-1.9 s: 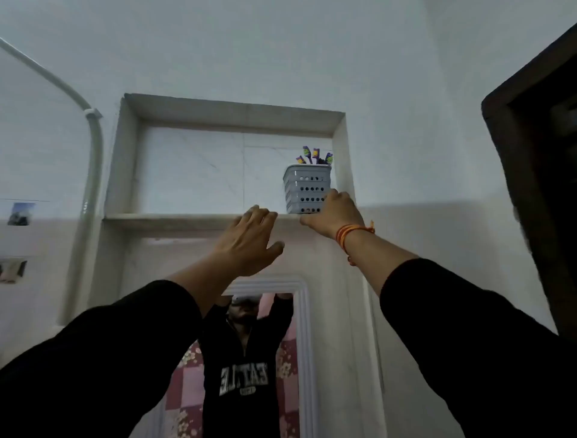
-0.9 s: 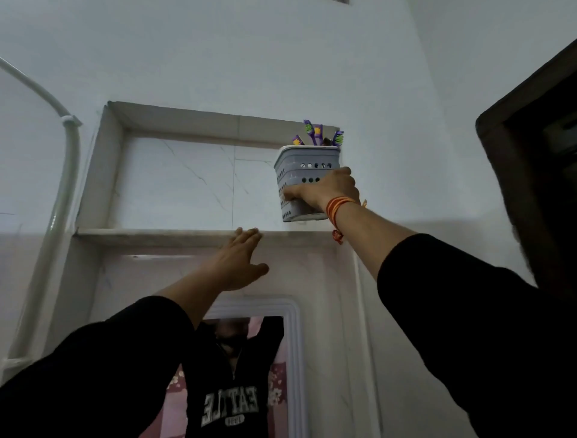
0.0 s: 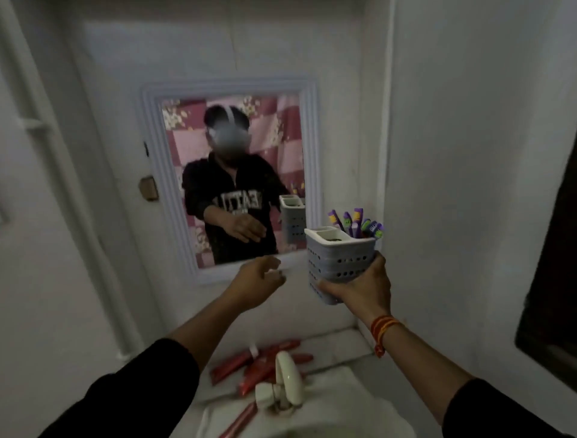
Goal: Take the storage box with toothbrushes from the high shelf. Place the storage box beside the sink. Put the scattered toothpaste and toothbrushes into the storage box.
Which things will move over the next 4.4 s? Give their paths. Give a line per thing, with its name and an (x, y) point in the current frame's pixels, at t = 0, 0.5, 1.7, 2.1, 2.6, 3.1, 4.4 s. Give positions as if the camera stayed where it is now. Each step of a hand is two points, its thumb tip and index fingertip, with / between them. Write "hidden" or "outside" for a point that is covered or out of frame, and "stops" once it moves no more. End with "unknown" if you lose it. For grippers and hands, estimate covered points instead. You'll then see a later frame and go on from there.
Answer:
gray perforated storage box with toothbrushes: (341, 262) (343, 326) (340, 356) (336, 373) stops
small red toothpaste tube: (294, 359) (294, 359) (332, 333) (341, 353) (332, 360) (332, 360) hidden
red toothpaste tube with red cap: hidden (292, 366) (292, 366) (292, 366) (292, 366) (291, 364) (333, 352)
red toothpaste tube with red cap: (257, 377) (257, 377) (257, 377) (257, 377) (257, 377) hidden (286, 366)
left hand: (284, 276)/(278, 264) (305, 350)/(304, 341) (330, 327)/(330, 321) (343, 340)/(347, 339) (301, 347)/(306, 343) (293, 368)/(294, 356) (298, 354)/(290, 346)
right hand: (318, 284)/(363, 253) (326, 359)/(357, 329) (321, 393)/(353, 360) (317, 411)/(352, 374) (318, 411)/(349, 372) (316, 414)/(346, 375) (317, 416)/(345, 378)

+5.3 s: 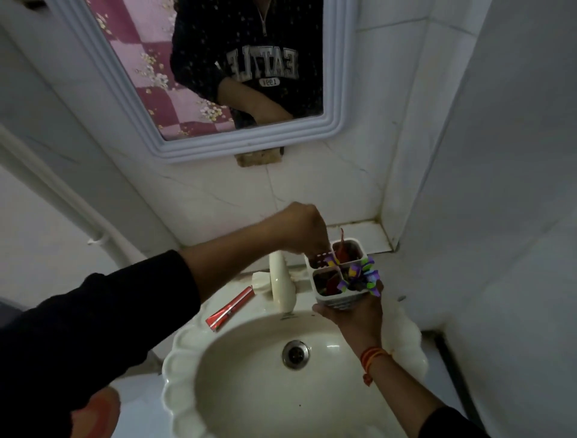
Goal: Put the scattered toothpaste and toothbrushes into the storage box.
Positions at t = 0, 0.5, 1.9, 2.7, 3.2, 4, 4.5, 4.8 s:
long red and white toothpaste tube: (230, 309) (241, 299) (333, 282) stops
slim red toothpaste tube: (292, 233) (292, 233) (290, 234) (321, 211) (313, 256) hidden hidden hidden
red toothpaste tube with white cap: (244, 244) (244, 244) (244, 244) (244, 244) (258, 234) (281, 220) (316, 245) (312, 255)
left hand: (323, 245)/(320, 249) (238, 311)/(234, 304) (285, 242)/(283, 231) (323, 214)/(315, 205) (302, 214)/(300, 220) (286, 232)/(278, 215) (329, 226)/(323, 228) (324, 249)/(317, 233)
right hand: (315, 311)/(352, 274) (313, 310)/(347, 277) (313, 312)/(349, 276) (323, 314)/(350, 277) (320, 312)/(349, 278) (319, 310)/(341, 287) (325, 312)/(345, 280) (323, 315)/(344, 282)

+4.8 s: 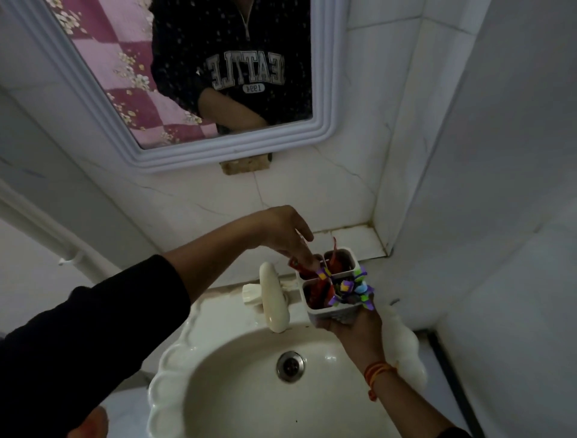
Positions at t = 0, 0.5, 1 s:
gray perforated storage box with toothbrushes: (331, 285) (329, 286) (346, 246)
red toothpaste tube with white cap: (305, 267) (311, 263) (327, 223)
left hand: (318, 261)/(310, 242) (310, 250)/(316, 247) (327, 186)/(321, 213)
right hand: (318, 328)/(338, 291) (315, 320)/(339, 285) (331, 277)/(348, 252)

